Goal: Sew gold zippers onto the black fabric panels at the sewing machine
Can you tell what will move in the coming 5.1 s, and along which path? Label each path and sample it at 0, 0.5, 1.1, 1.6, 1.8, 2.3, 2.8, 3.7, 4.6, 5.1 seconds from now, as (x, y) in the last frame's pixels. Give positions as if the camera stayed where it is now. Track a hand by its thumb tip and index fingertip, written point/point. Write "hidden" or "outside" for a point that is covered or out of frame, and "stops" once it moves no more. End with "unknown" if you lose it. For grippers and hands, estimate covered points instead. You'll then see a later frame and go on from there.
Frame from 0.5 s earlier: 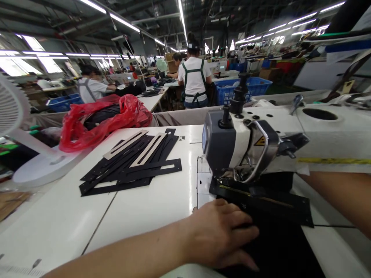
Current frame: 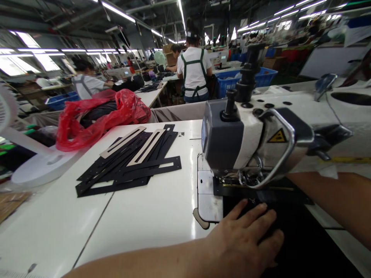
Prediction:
black fabric panel with gold zipper and slotted trim: (281, 212) (271, 220) (276, 215) (275, 214) (275, 214) (275, 207) (274, 202) (252, 241) (283, 254) (276, 246)
left hand: (282, 263)/(284, 233) (219, 200)/(222, 192) (218, 196)/(223, 195) (220, 196)/(223, 194) (221, 195)/(223, 195) (218, 191)/(222, 193) (218, 188)/(220, 188) (212, 226)/(217, 214) (244, 210)/(243, 203) (226, 193)/(222, 197)

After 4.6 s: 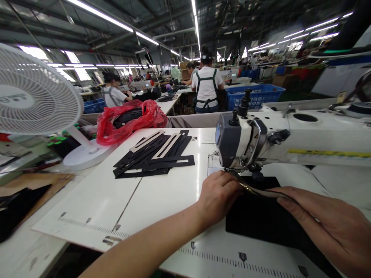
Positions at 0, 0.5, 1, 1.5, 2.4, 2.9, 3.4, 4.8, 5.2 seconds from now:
black fabric panel with gold zipper and slotted trim: (267, 212) (266, 219) (263, 216) (260, 215) (269, 221) (265, 222) (264, 217) (264, 201) (261, 193)
left hand: (243, 191)/(243, 188) (231, 183)/(228, 186) (222, 199)/(225, 196) (224, 195)/(224, 196) (226, 194)/(227, 193) (228, 191)/(233, 188) (232, 191)/(231, 192) (230, 194)/(232, 193) (230, 189)/(232, 189)
right hand: (284, 200)/(266, 192) (215, 234)/(211, 216) (276, 177)/(265, 175) (273, 183)/(260, 173) (269, 176)/(264, 174) (241, 194)/(234, 181) (241, 194)/(234, 181) (242, 202)/(234, 186) (240, 189)/(233, 179)

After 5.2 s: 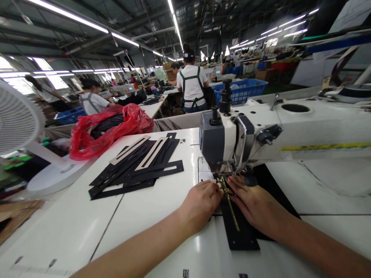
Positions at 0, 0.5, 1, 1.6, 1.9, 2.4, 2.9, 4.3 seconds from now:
black fabric panel with gold zipper and slotted trim: (256, 195) (254, 189) (255, 192) (262, 198) (256, 189) (256, 189) (255, 181) (246, 176)
left hand: (223, 196)/(225, 194) (222, 197)/(225, 194) (225, 207)/(231, 198) (231, 201)/(221, 197) (227, 210)/(229, 211) (226, 209)/(230, 206) (223, 191)/(222, 196) (218, 191)/(222, 191)
right hand: (234, 194)/(225, 182) (230, 183)/(233, 181) (232, 173)/(234, 180) (233, 185)/(241, 199) (241, 215)/(229, 209) (248, 218)/(230, 207) (240, 196)/(225, 190) (237, 186)/(225, 182)

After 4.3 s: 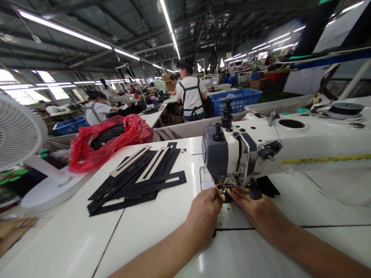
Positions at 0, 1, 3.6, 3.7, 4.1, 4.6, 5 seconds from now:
black fabric panel with gold zipper and slotted trim: (249, 187) (254, 189) (274, 225) (270, 226) (268, 221) (271, 212) (273, 215)
left hand: (222, 203)/(225, 203) (237, 224)/(241, 213) (251, 234)/(256, 234) (224, 212)/(226, 209) (216, 196)/(219, 199) (220, 205)/(225, 202) (220, 204)/(224, 203)
right hand: (241, 197)/(228, 194) (270, 211)/(265, 210) unknown

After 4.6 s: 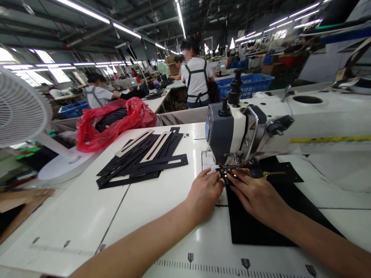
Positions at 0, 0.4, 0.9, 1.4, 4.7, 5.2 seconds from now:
left hand: (220, 185)/(225, 183) (220, 184)/(224, 184) (222, 180)/(224, 182) (221, 176)/(222, 179) unknown

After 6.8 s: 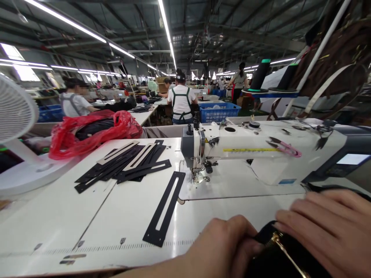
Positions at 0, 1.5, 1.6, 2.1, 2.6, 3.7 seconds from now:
black fabric panel with gold zipper: (290, 255) (232, 216) (231, 214) (229, 216) (229, 211) (226, 222)
black slotted trim strip: (166, 206) (166, 206) (166, 206) (166, 205) (164, 204) (180, 218)
left hand: (251, 240)/(255, 244) (212, 232)/(208, 189) (211, 234)/(205, 186) (190, 215)/(189, 189) (159, 245)/(164, 211) (169, 244)/(177, 223)
right hand: (281, 231)/(267, 220) (233, 188)/(233, 174) (215, 200)/(213, 182) (213, 205)/(206, 190) (202, 216)/(207, 220) (212, 204)/(203, 195)

